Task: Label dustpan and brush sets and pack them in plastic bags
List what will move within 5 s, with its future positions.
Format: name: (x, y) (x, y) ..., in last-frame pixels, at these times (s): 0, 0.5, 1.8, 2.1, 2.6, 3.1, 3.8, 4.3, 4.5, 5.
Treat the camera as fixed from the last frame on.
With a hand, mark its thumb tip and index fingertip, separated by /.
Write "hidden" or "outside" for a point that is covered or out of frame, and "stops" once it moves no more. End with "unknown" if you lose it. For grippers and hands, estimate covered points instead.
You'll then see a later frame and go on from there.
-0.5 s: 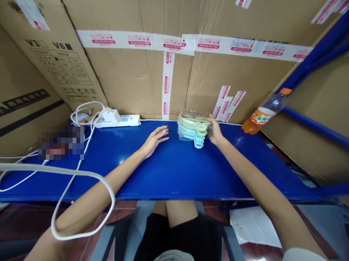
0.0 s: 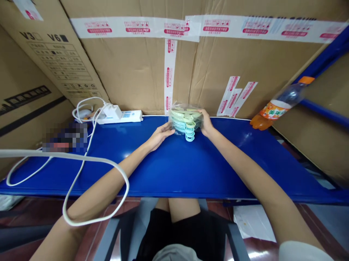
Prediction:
white power strip cord: (226, 117) (226, 117) (218, 116) (219, 117) (218, 118) (220, 118) stops
left hand: (176, 131)/(179, 120) (170, 121)/(169, 110) (159, 120)/(159, 117) (156, 122)/(156, 119) (154, 122)/(154, 119) (156, 123)/(156, 121) (158, 124)/(158, 121) (167, 130)/(167, 127) (169, 131)/(170, 128) (169, 133)/(172, 130)
right hand: (198, 108)/(194, 113) (206, 106)/(204, 105) (214, 116)/(211, 116) (213, 116)/(212, 116) (220, 113)/(219, 118) (227, 119)/(229, 116) (224, 123)/(227, 117) (196, 137)/(198, 137) (193, 131)/(194, 139) (186, 135)/(192, 133)

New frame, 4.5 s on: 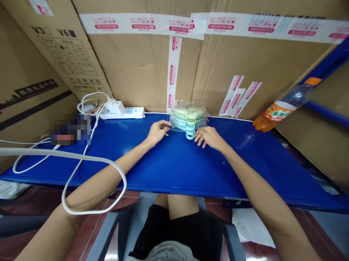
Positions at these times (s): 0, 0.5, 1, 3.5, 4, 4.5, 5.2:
left hand: (170, 129)/(171, 126) (170, 130)/(173, 128) (170, 130)/(173, 128) (162, 128)/(167, 127) (160, 128)/(165, 127) (164, 131)/(168, 131) (163, 128)/(168, 127)
right hand: (194, 130)/(195, 137) (186, 133)/(193, 132) (185, 130)/(195, 131) unknown

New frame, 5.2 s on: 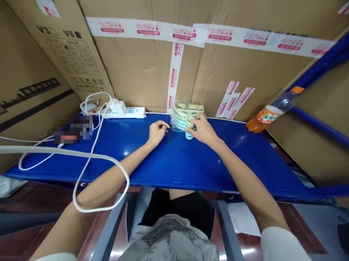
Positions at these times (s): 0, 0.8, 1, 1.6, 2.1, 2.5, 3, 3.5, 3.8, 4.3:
green dustpan and brush set: (189, 111) (175, 97) (156, 118) (153, 135) (155, 135) (155, 135) (155, 135) (167, 134) (177, 135) (177, 135)
green dustpan and brush set: (188, 116) (173, 105) (155, 124) (153, 140) (155, 141) (154, 141) (155, 140) (166, 139) (176, 139) (178, 142)
stack of bagged blue dustpan sets: (184, 125) (184, 125) (184, 125) (184, 125) (187, 120) (187, 120) (188, 121) (215, 124) stops
clear plastic bag: (189, 109) (175, 95) (151, 118) (151, 135) (154, 136) (154, 136) (154, 135) (166, 135) (174, 136) (174, 137)
yellow-green paper label: (190, 107) (176, 90) (152, 110) (151, 130) (152, 131) (152, 131) (152, 131) (163, 130) (170, 132) (169, 133)
left hand: (164, 128)/(169, 128) (155, 110)/(159, 113) (132, 98)/(148, 110) (148, 129)/(153, 126) (150, 134)/(154, 126) (150, 134)/(154, 125) (150, 134)/(155, 124) (162, 134)/(162, 124) (168, 130)/(166, 127) (162, 130)/(164, 127)
right hand: (185, 129)/(188, 127) (181, 117)/(185, 119) (164, 140)/(169, 143) (168, 157)/(168, 154) (187, 134)/(190, 130) (187, 136)/(188, 131) (188, 139)/(190, 141) (213, 140)/(219, 146) (215, 138)/(221, 142) (215, 128)/(219, 125)

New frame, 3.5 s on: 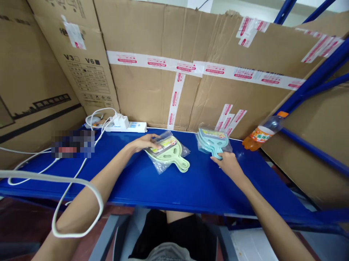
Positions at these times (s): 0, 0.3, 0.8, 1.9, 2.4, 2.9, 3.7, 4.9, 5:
green dustpan and brush set: (167, 149) (176, 150) (176, 151) (177, 147) (175, 146) (172, 149) (174, 151) (179, 146) (182, 142)
green dustpan and brush set: (167, 154) (177, 155) (183, 156) stops
clear plastic bag: (166, 150) (175, 151) (176, 152) (184, 149) (191, 152) (222, 139) (196, 149) (134, 146) (134, 145)
yellow-green paper label: (163, 145) (170, 148) (169, 148) (168, 144) (165, 142) (164, 146) (166, 147) (174, 144) (178, 139)
left hand: (162, 149)/(162, 139) (168, 145)/(166, 142) (163, 145)/(164, 142) (169, 142)/(166, 140) (168, 137)/(166, 136) (167, 143)/(163, 140) (164, 130)/(161, 130) (144, 143)/(133, 142) (141, 143)/(130, 142)
right hand: (211, 157)/(217, 163) (213, 154)/(219, 159) (213, 145)/(217, 142) (192, 150)/(195, 149) (199, 141)/(198, 149) (241, 131)/(239, 130) (207, 136)/(204, 138) (192, 150)/(198, 152) (195, 147)/(202, 149)

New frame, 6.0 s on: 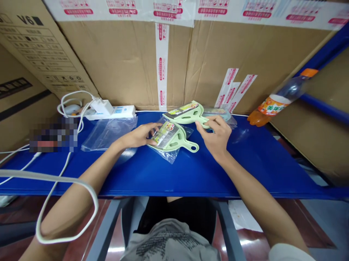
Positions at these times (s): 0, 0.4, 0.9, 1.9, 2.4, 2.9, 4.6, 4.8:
green dustpan and brush set: (187, 114) (180, 117) (182, 122) stops
green dustpan and brush set: (170, 138) (169, 157) (169, 157) (167, 134) (163, 126) (166, 120) stops
clear plastic bag: (168, 141) (162, 160) (163, 160) (164, 139) (181, 135) (234, 91) (114, 136) (113, 136)
yellow-green paper label: (182, 109) (178, 113) (174, 117) hidden hidden hidden hidden hidden
yellow-green paper label: (161, 133) (157, 156) (158, 156) (151, 132) (148, 124) (157, 120) (164, 124) (164, 124)
left hand: (157, 144)/(163, 126) (148, 163)/(160, 159) (155, 143)/(158, 139) (153, 132)/(156, 127) (149, 121)/(148, 119) (153, 119)/(154, 119) (131, 126)/(122, 122) (136, 129)/(121, 123)
right hand: (198, 121)/(203, 131) (186, 125)/(188, 131) (188, 135)/(195, 139) (193, 126)/(190, 148) (202, 119)/(201, 128) (260, 100)/(251, 102) (181, 130)/(179, 140) (179, 131)/(178, 142)

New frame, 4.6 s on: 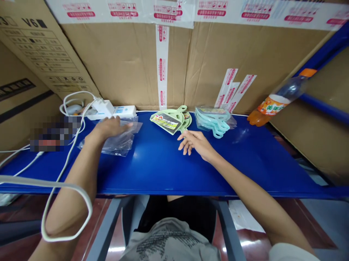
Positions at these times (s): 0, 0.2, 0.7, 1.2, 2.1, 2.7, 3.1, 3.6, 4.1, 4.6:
green dustpan and brush set: (183, 122) (183, 122) (183, 122) (183, 122) (183, 122) (183, 122) (181, 120) (180, 120) (185, 131) (189, 137)
clear plastic bag: (115, 136) (114, 135) (110, 132) (110, 132) stops
yellow-green paper label: hidden hidden hidden hidden hidden hidden hidden hidden (180, 131) (177, 142)
yellow-green paper label: (165, 123) (165, 123) (165, 123) (165, 123) (167, 124) (163, 123) (157, 126) (163, 146) (166, 148) (166, 148)
left hand: (132, 126)/(123, 122) (136, 128)/(122, 123) (133, 121)/(115, 116) unknown
right hand: (181, 129)/(179, 139) (179, 130)/(178, 141) (178, 132)/(178, 142) (178, 137)/(177, 146) (188, 133)/(185, 136) (186, 137)/(185, 133) (185, 138)/(184, 136) (188, 130)/(196, 133) (220, 116)/(225, 124) (219, 118)/(222, 122)

